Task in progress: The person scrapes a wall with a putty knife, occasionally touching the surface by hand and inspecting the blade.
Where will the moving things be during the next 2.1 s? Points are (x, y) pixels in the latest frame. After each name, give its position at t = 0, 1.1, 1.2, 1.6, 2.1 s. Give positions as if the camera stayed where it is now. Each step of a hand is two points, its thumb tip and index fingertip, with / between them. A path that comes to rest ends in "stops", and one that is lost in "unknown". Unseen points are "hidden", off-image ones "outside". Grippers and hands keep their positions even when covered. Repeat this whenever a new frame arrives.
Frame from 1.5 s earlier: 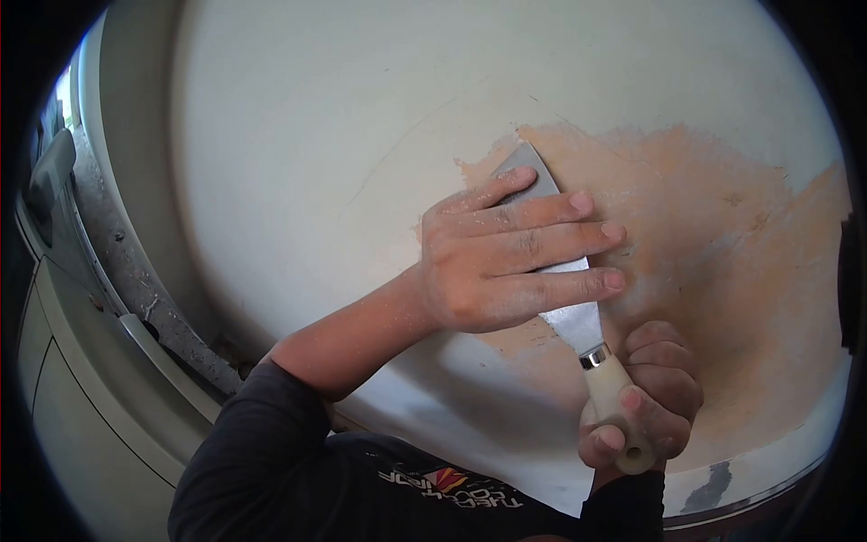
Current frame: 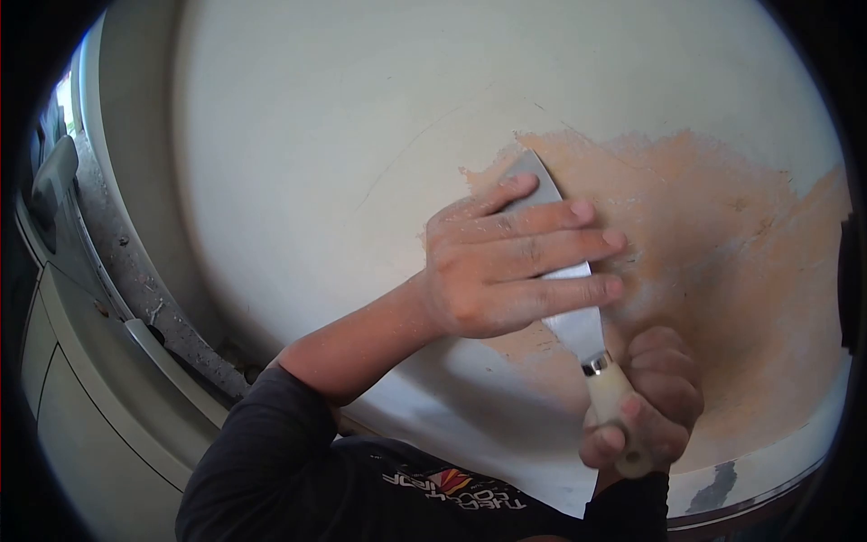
putty knife with cream handle: (580, 327) (578, 325) (577, 324) (574, 324) (569, 312)
left hand: (577, 282)/(597, 280) (576, 288)/(598, 274) (576, 288)/(597, 271) (573, 280)/(593, 262) (571, 275)/(594, 263)
right hand: (576, 448)/(620, 412) (593, 440)/(625, 409) (600, 427)/(634, 394) (589, 416)/(621, 402) (594, 402)/(623, 394)

